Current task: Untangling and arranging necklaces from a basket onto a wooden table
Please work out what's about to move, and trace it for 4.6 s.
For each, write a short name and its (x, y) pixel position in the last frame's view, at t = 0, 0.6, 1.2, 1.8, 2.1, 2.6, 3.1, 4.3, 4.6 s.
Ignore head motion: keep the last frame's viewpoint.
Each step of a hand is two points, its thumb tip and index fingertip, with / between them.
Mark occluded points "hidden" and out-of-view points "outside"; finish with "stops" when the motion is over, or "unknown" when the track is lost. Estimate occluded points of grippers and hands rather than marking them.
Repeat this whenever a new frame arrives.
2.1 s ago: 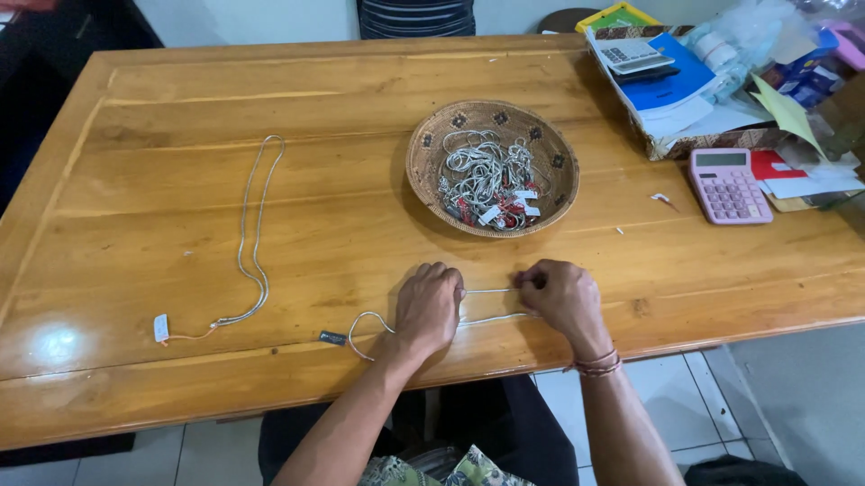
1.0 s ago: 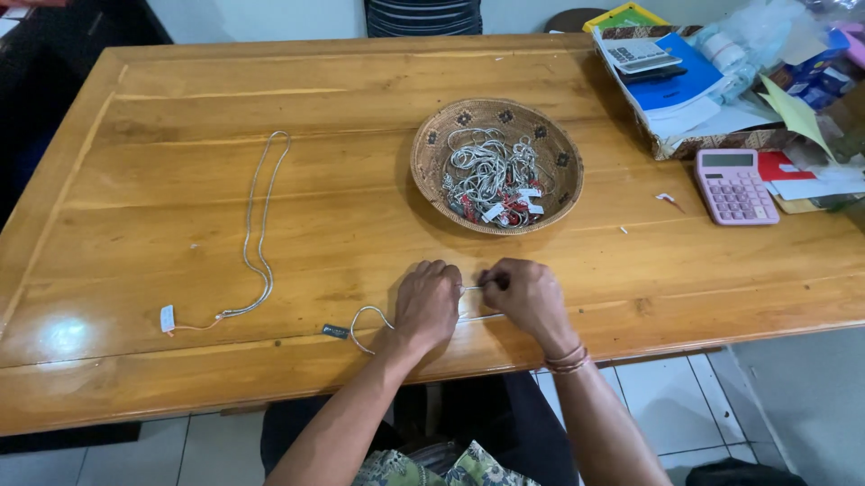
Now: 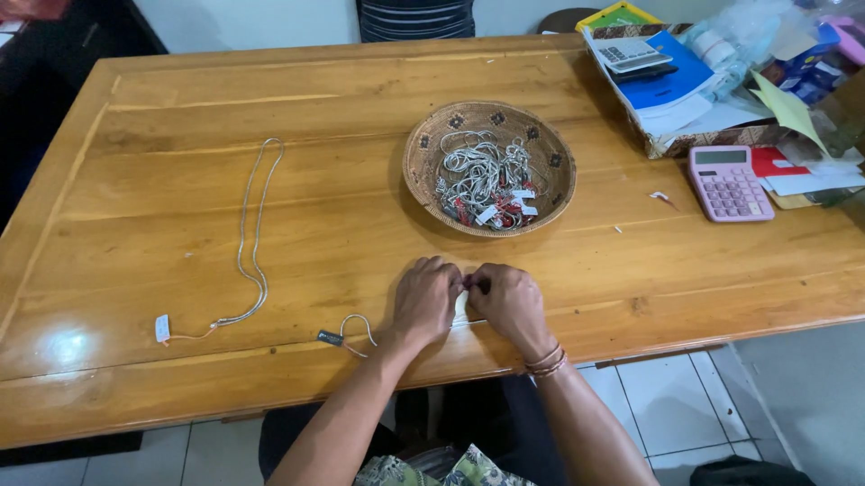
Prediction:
small dark red polishing cloth: (470, 282) (496, 279) (501, 295) (497, 276) (465, 280) (464, 280) (463, 279) (493, 278) (497, 276)
right hand: (471, 292)/(472, 285) (497, 289)/(496, 282) (503, 302)/(503, 295) (502, 284)/(503, 281) (466, 290)/(465, 284) (465, 291)/(463, 285) (467, 290)/(466, 283) (496, 286)/(494, 280) (498, 281)/(499, 272)

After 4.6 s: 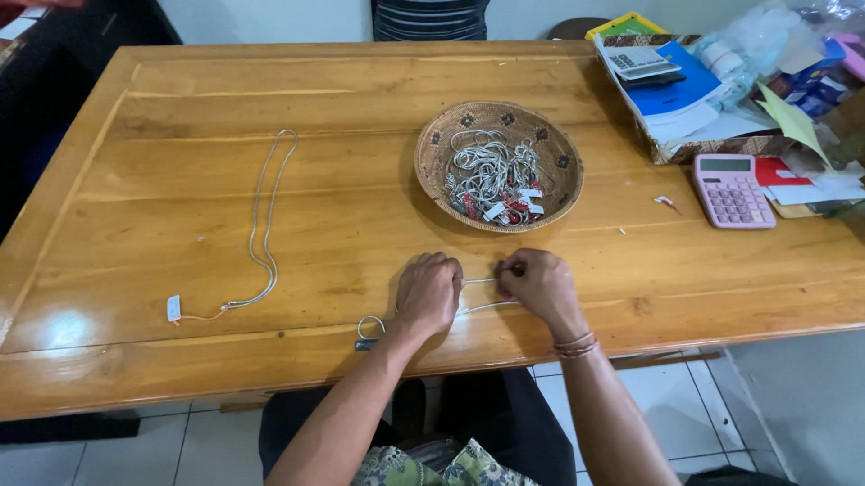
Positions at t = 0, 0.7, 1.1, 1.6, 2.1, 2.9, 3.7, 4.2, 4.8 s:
silver chain necklace with dark tag: (465, 297) (464, 297) (466, 297) (465, 298) (449, 304) (454, 302) (470, 305) (483, 301) (489, 299)
small dark red polishing cloth: (501, 273) (476, 275) (531, 269) (541, 274) (495, 275) (520, 273) (548, 281) (514, 291) (428, 335)
left hand: (459, 283)/(455, 287) (459, 284)/(452, 288) (460, 285)/(454, 289) (458, 276)/(456, 283) (444, 330)/(444, 313) (448, 365)/(437, 327) (404, 359)/(396, 328) (372, 361)/(362, 333) (367, 330)/(360, 339)
right hand: (502, 278)/(503, 269) (477, 286)/(478, 276) (533, 277)/(535, 270) (540, 279)/(540, 271) (496, 283)/(494, 273) (525, 279)/(514, 266) (553, 284)/(548, 264) (519, 299)/(509, 279) (435, 349)/(418, 328)

